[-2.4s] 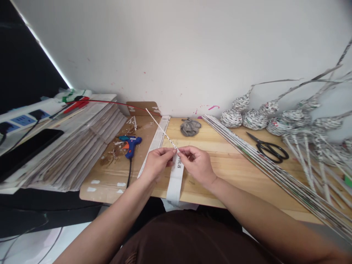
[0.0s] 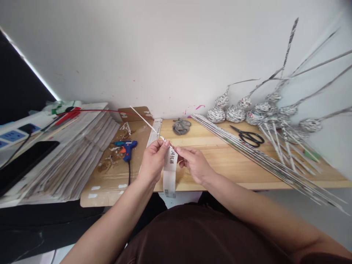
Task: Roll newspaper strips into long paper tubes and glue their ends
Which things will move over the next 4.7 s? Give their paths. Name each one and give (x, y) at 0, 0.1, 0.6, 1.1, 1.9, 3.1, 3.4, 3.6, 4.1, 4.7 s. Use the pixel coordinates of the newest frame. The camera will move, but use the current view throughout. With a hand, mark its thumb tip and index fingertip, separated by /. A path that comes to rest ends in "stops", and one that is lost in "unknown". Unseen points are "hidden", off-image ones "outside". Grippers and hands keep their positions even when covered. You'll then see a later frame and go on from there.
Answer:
partly rolled newspaper strip tube: (168, 143) (167, 143) (168, 145) (167, 145) (167, 149) (173, 150) (173, 150) (173, 150) (163, 146) (163, 145)
left hand: (171, 141)/(170, 147) (171, 142)/(170, 148) (172, 146)/(171, 151) (171, 147)/(170, 151) (173, 156)/(171, 156) (179, 162)/(176, 161) (178, 163)/(177, 163) (178, 162)/(177, 162) (169, 148)/(168, 151) (169, 147)/(168, 151)
right hand: (177, 149)/(173, 155) (176, 150)/(173, 155) (173, 154)/(173, 159) (172, 157)/(175, 162) (168, 149)/(165, 151) (171, 154)/(174, 158) (172, 156)/(175, 158) (171, 155)/(175, 156) (167, 154)/(169, 158) (167, 154)/(172, 158)

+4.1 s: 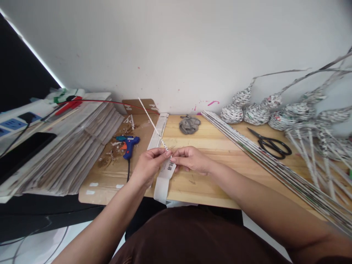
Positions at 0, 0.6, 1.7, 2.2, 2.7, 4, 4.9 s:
partly rolled newspaper strip tube: (166, 148) (166, 147) (177, 151) (177, 153) (166, 147) (175, 151) (176, 153)
left hand: (173, 152)/(171, 154) (172, 151)/(171, 154) (185, 163)/(186, 160) (185, 167)/(187, 168) (174, 151)/(175, 153) (187, 171)/(188, 170) (186, 172)/(189, 174)
right hand: (170, 159)/(172, 162) (170, 158)/(175, 163) (177, 155)/(172, 160) (175, 158)/(176, 161) (174, 152)/(172, 157) (177, 160)/(172, 164) (175, 164)/(180, 166)

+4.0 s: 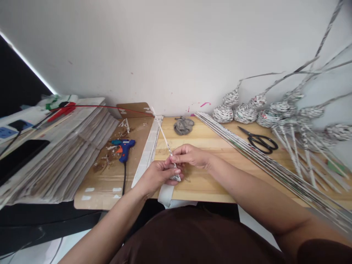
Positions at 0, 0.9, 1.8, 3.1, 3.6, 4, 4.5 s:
left hand: (181, 170)/(183, 169) (181, 171)/(184, 173) (180, 171)/(184, 173) (180, 174)/(184, 177) (181, 176)/(185, 179) stops
right hand: (171, 159)/(167, 164) (170, 164)/(175, 166) (171, 165)/(173, 168) (169, 169)/(177, 167) (169, 168)/(173, 168) stops

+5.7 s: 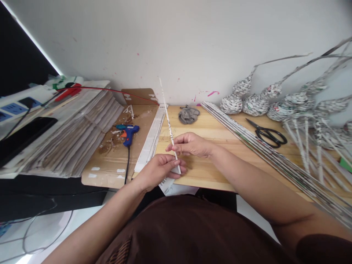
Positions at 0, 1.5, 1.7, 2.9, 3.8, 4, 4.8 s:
partly rolled newspaper strip tube: (172, 137) (158, 137) (154, 134) (166, 135) (169, 134) (169, 134) (172, 131)
left hand: (183, 161)/(186, 165) (167, 158)/(173, 160) (164, 156)/(170, 160) (178, 156)/(180, 159) (179, 158)/(181, 161) stops

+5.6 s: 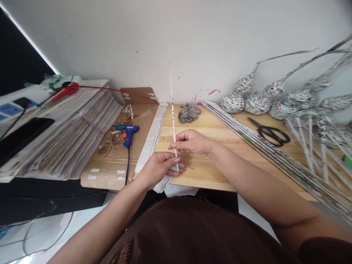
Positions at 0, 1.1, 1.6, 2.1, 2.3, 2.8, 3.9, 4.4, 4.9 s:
partly rolled newspaper strip tube: (174, 128) (142, 125) (141, 122) (139, 125) (140, 125) (139, 123) (150, 119) (151, 121) (151, 123)
left hand: (182, 159)/(184, 162) (160, 130)/(163, 131) (159, 130)/(162, 130) (159, 129)/(162, 129) (156, 128)/(161, 128) (158, 129)/(161, 130) (169, 133)/(168, 131) (168, 136)/(168, 134) (169, 136)/(168, 139)
right hand: (171, 147)/(175, 148) (169, 141)/(174, 145) (168, 139)/(169, 141) (169, 139)/(173, 140) (172, 139)/(173, 140) (169, 142)/(171, 141) stops

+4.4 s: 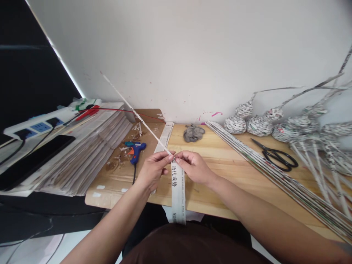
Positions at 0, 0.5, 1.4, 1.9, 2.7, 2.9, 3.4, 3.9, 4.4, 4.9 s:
partly rolled newspaper strip tube: (159, 142) (159, 143) (160, 147) (162, 144) (167, 144) (167, 144) (167, 140) (168, 139) (167, 135) (166, 137)
left hand: (174, 156)/(174, 154) (175, 157)/(174, 159) (176, 157)/(174, 160) (176, 157)/(175, 160) (178, 156)/(176, 158) (179, 154)/(177, 156) (179, 151)/(177, 155) (180, 150)/(178, 155) (179, 144)/(176, 150) (181, 143)/(178, 149)
right hand: (175, 160)/(174, 162) (175, 160)/(176, 162) (174, 161)/(178, 166) (177, 159)/(178, 161) (178, 158)/(177, 157) (179, 157)/(176, 154) (181, 156)/(176, 152) (182, 158)/(174, 153) (180, 156)/(178, 147) (183, 155)/(184, 159)

